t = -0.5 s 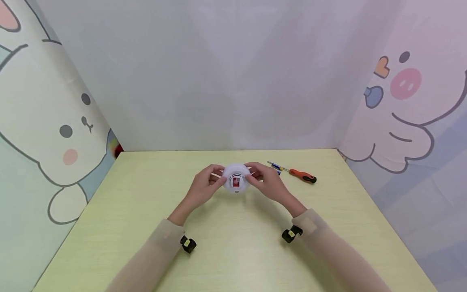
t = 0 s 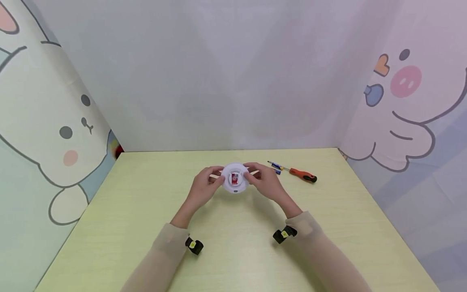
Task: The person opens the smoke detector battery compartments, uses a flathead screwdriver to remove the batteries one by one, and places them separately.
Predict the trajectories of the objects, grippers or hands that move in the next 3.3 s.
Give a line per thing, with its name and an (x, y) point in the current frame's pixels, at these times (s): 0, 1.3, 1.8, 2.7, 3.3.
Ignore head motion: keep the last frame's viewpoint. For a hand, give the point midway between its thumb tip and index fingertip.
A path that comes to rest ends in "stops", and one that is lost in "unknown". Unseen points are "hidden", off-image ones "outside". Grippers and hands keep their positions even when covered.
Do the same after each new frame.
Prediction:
white round smoke detector: (235, 178) (234, 187) stops
left hand: (224, 175) (224, 185) (224, 187) stops
right hand: (243, 172) (243, 182) stops

